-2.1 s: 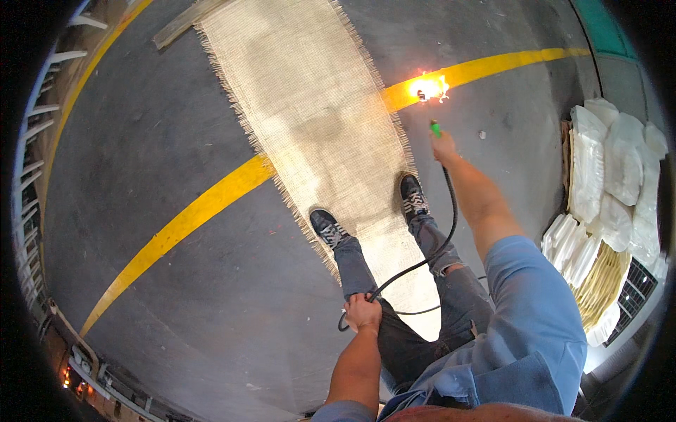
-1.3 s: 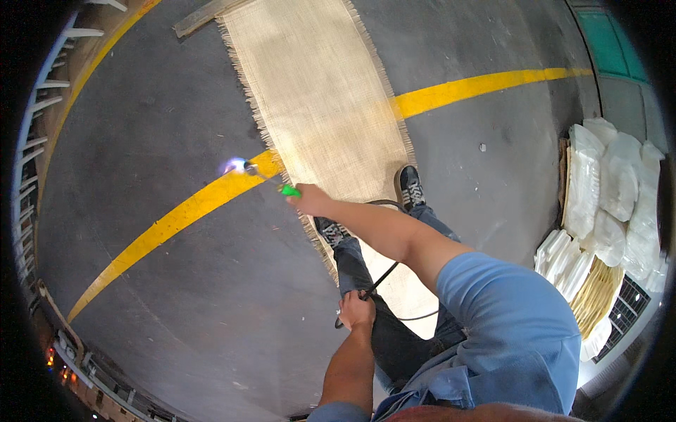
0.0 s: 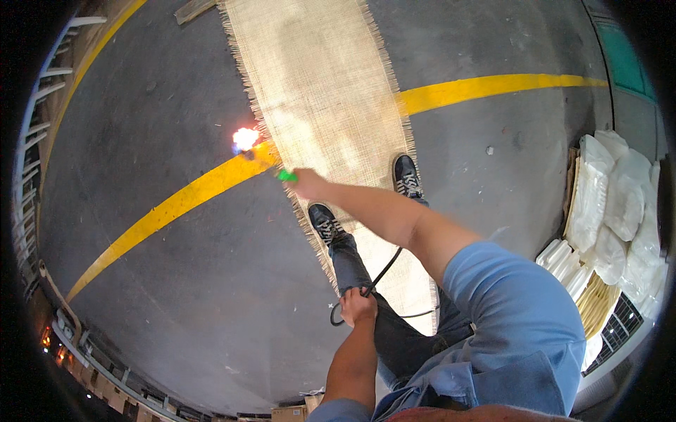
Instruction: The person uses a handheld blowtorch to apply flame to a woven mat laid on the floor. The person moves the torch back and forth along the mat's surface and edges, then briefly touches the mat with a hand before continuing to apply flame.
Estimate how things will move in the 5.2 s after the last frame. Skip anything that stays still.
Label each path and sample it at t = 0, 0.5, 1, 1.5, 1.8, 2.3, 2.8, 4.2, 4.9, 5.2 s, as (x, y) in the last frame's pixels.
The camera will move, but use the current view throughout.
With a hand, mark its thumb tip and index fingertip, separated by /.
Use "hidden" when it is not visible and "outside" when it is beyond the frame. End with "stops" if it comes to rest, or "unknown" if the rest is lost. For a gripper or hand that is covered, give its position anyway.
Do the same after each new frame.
blowtorch with green handle: (269, 167) (340, 128) (432, 103) (276, 152) (250, 167) (423, 108) (342, 111) (447, 74) (219, 166) (308, 110)
black gas hose: (389, 266) (391, 270) (410, 255) (387, 264) (378, 267) (409, 260) (391, 262) (426, 229) (375, 180) (374, 247)
left hand: (361, 291)/(356, 295) (361, 292)/(356, 295) (358, 292)/(354, 295) (361, 288)/(357, 292) (359, 290)/(354, 294) (357, 291)/(353, 295) (357, 291)/(353, 295) (369, 263)/(361, 260) (333, 268)/(327, 266) (338, 264)/(332, 264)
right hand: (278, 187)/(286, 184) (347, 141)/(357, 144) (421, 112)/(425, 122) (286, 170)/(297, 170) (266, 182)/(274, 179) (416, 114)/(420, 128) (339, 131)/(349, 135) (439, 88)/(445, 94) (240, 177)/(250, 172) (309, 127)/(322, 129)

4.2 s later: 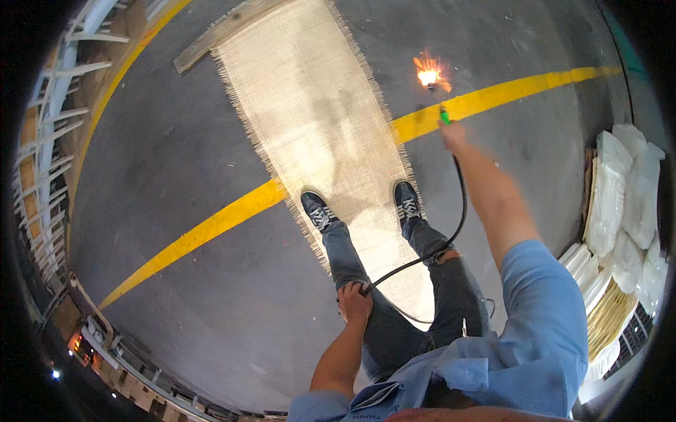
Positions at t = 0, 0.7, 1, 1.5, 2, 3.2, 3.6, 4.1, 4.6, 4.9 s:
blowtorch with green handle: (440, 104) (236, 209) (310, 154) (429, 109) (244, 194) (334, 131) (224, 189) (333, 122) (425, 79) (320, 128)
black gas hose: (416, 261) (370, 217) (367, 276) (384, 268) (340, 284) (356, 276) (340, 272) (370, 260) (401, 241) (369, 256)
left hand: (363, 289)/(357, 286) (332, 293)/(328, 291) (336, 290)/(332, 289) (333, 290)/(330, 289) (331, 289)/(328, 287) (331, 288)/(329, 286) (322, 282)/(321, 282) (333, 276)/(330, 276) stops
right hand: (433, 121)/(440, 125) (253, 219)/(263, 212) (311, 171)/(324, 170) (423, 127)/(433, 132) (258, 203)/(269, 198) (341, 135)/(354, 138) (234, 200)/(245, 196) (338, 134)/(352, 134) (408, 116)/(416, 125) (323, 145)/(335, 147)

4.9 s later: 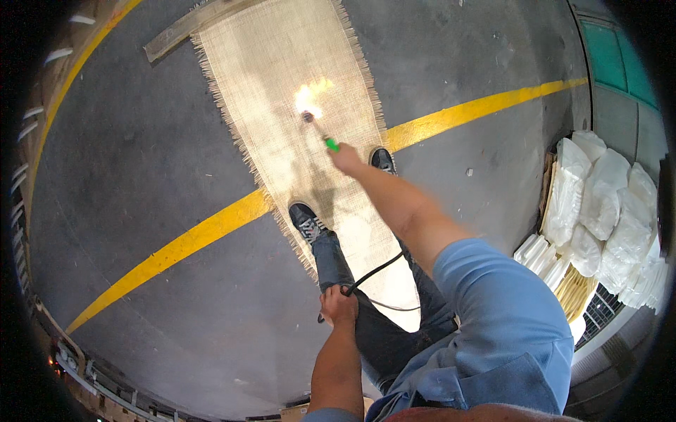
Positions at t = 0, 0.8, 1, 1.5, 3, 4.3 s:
blowtorch with green handle: (321, 132) (357, 126) (422, 106) (310, 129) (378, 85) (443, 75)
black gas hose: (380, 267) (385, 271) (401, 263) (376, 268) (394, 240) (407, 234)
left hand: (344, 290)/(340, 291) (352, 285)/(347, 286) (345, 289)/(341, 290) (348, 287)/(343, 288) (344, 265)/(338, 266) (329, 262)/(323, 262)
right hand: (326, 151)/(336, 152) (367, 131)/(378, 133) (414, 115)/(420, 124) (316, 142)/(327, 141) (378, 105)/(386, 110) (416, 96)/(424, 104)

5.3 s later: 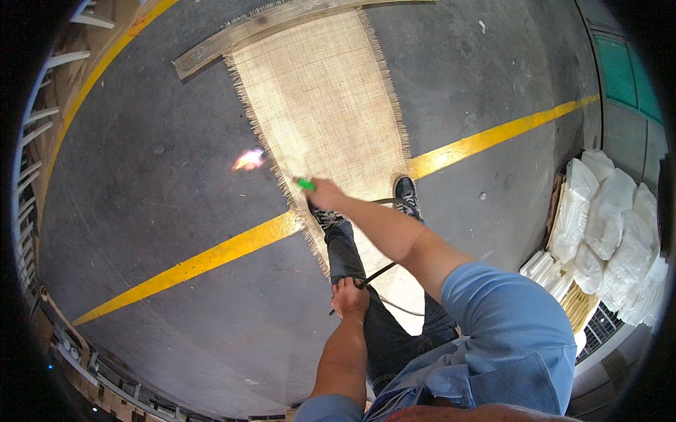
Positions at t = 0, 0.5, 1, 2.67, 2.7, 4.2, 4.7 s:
blowtorch with green handle: (287, 175) (438, 115) (338, 138) (297, 153) (287, 160) (285, 139) (293, 127)
black gas hose: (380, 271) (409, 266) (387, 271) (383, 272) (379, 274) (380, 263) (382, 251)
left hand: (355, 285)/(351, 286) (354, 284)/(350, 285) (356, 284)/(352, 285) (361, 282)/(356, 282) (358, 284)/(353, 285) (355, 280)/(350, 278) (353, 270)/(347, 273)
right hand: (298, 194)/(308, 191) (435, 129)/(439, 137) (342, 154)/(352, 157) (310, 163)/(320, 163) (295, 174)/(305, 174) (291, 158)/(303, 157) (300, 144)/(313, 144)

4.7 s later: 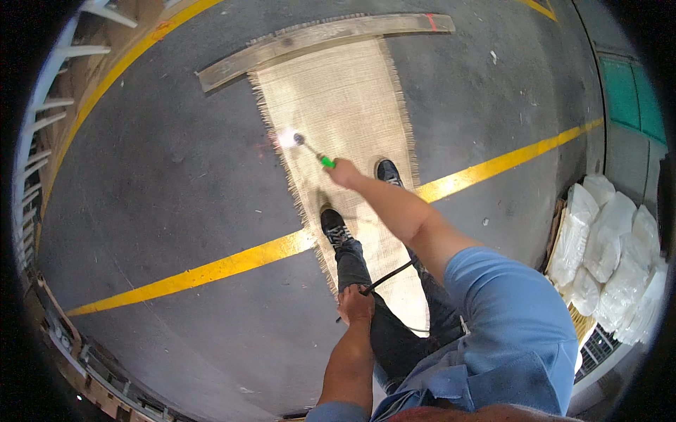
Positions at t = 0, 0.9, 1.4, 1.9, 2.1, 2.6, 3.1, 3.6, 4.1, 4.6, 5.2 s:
blowtorch with green handle: (315, 152) (351, 123) (282, 155) (436, 102) (435, 94) (285, 131) (361, 93) (406, 75) (252, 119) (359, 73) (543, 48)
black gas hose: (391, 273) (399, 270) (395, 268) (416, 259) (415, 256) (400, 257) (411, 252) (407, 245) (387, 258) (407, 245) (447, 209)
left hand: (363, 289)/(357, 291) (374, 291)/(367, 294) (376, 287)/(371, 291) (377, 284)/(371, 288) (376, 286)/(371, 290) (381, 285)/(373, 288) (378, 285)/(371, 290) (374, 284)/(369, 290) (376, 282)/(371, 289) (380, 282)/(373, 286) (336, 335)/(331, 332)
right hand: (321, 169)/(331, 169) (349, 141)/(357, 144) (294, 167)/(302, 169) (434, 109)/(436, 120) (428, 108)/(431, 116) (292, 149)/(302, 152) (355, 114)/(365, 118) (402, 87)/(405, 97) (262, 131)/(273, 134) (359, 94)/(368, 100) (491, 53)/(479, 60)

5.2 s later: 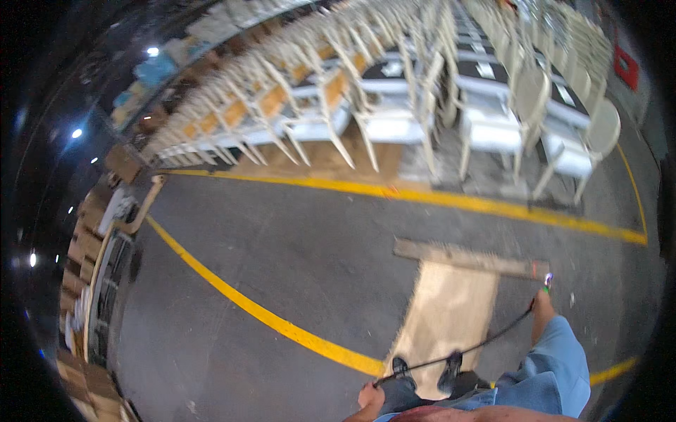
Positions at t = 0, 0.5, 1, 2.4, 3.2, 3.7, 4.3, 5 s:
blowtorch with green handle: (547, 285) (442, 273) (346, 277) (321, 322) (284, 350) (273, 380) (332, 411) outside
black gas hose: (454, 356) (431, 334) outside (485, 385) (441, 405) (432, 414) (449, 383) (453, 375)
left hand: (362, 394)/(357, 397) outside outside (506, 383)/(502, 385) (476, 410)/(477, 409) (471, 419)/(472, 416) (478, 400)/(476, 402) (469, 384)/(468, 385)
right hand: (513, 294)/(508, 299) (437, 277)/(437, 285) (340, 268)/(346, 273) (329, 330)/(335, 326) (297, 355)/(304, 346) (287, 379)/(291, 370) (343, 405)/(345, 399) outside

